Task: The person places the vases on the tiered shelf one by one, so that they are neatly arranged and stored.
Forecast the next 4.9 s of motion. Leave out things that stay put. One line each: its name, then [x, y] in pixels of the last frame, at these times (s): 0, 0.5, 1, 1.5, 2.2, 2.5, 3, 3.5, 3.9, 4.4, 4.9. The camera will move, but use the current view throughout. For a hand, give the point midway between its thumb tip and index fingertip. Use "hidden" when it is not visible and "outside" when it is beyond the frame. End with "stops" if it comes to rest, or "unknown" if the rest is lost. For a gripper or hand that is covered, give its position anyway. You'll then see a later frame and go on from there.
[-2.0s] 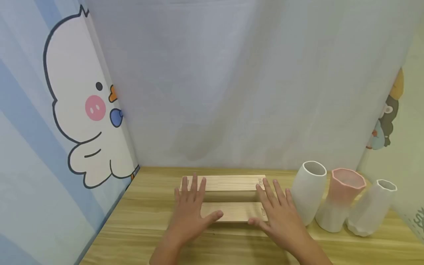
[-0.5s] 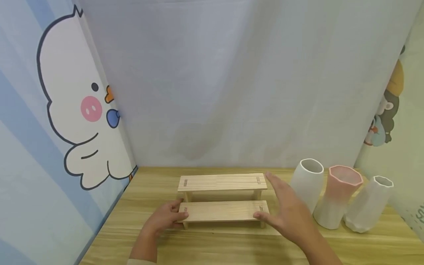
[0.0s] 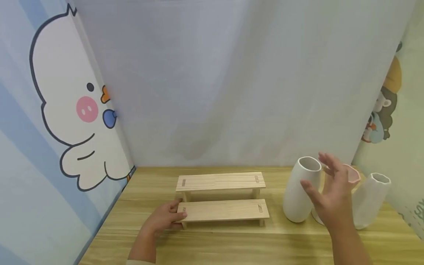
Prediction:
smooth white oval vase: [300, 190] [300, 190] [300, 190] [299, 189] [298, 188] [297, 188] [297, 188] [296, 189] [295, 188] [295, 177] [287, 172]
right hand: [303, 165] [307, 153] [301, 154] [298, 158] [297, 160] [297, 160] [294, 159] [293, 159] [291, 157] [293, 145] [285, 139]

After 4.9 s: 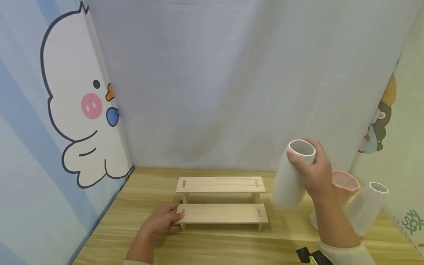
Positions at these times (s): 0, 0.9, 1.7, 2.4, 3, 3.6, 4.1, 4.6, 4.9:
smooth white oval vase: [291, 175] [280, 182] [268, 186] [258, 185] [252, 185] [244, 186] [238, 187] [232, 187] [227, 186]
right hand: [287, 145] [275, 152] [262, 154] [252, 155] [245, 155] [237, 157] [230, 157] [224, 158] [219, 157]

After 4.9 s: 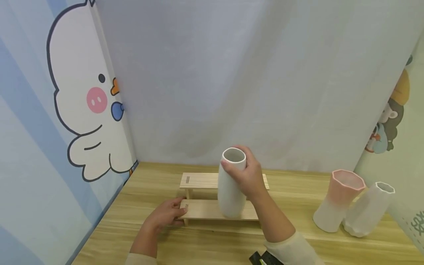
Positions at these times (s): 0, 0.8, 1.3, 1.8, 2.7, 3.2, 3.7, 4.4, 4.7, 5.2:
smooth white oval vase: [231, 183] [221, 182] [212, 182] [207, 182] [200, 183] stops
right hand: [223, 154] [211, 152] [203, 152] [197, 152] [190, 154] stops

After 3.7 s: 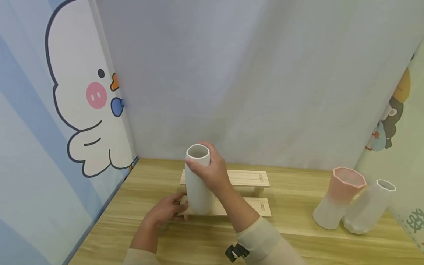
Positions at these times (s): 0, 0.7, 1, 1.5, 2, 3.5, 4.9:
right hand: [190, 152] [193, 152] [192, 152] [191, 153] [195, 158] [246, 190] [318, 180]

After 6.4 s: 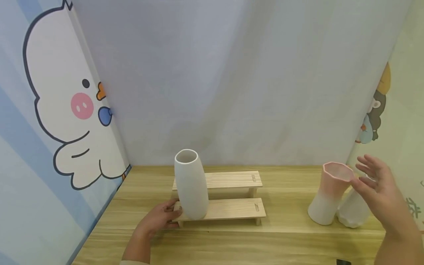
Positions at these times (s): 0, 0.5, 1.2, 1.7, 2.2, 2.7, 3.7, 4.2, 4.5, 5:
pink and white flared vase: [330, 194] [330, 194] [330, 194] [329, 192] [329, 191] [329, 191] [328, 188] [323, 185] [318, 184] [305, 185]
right hand: [347, 165] [337, 162] [330, 162] [329, 163] [325, 165] [323, 166] [324, 162] [320, 161] [313, 161] [301, 162]

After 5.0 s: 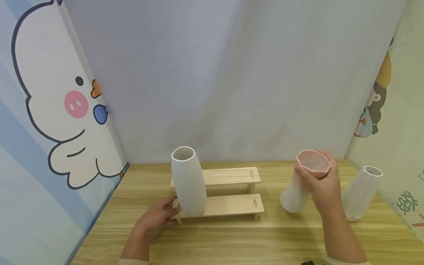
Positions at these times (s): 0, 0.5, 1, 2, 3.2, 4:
pink and white flared vase: [303, 181] [294, 182] [290, 182] [281, 181] [265, 183] [258, 186]
right hand: [299, 158] [290, 159] [286, 160] [277, 161] [264, 166] [255, 171]

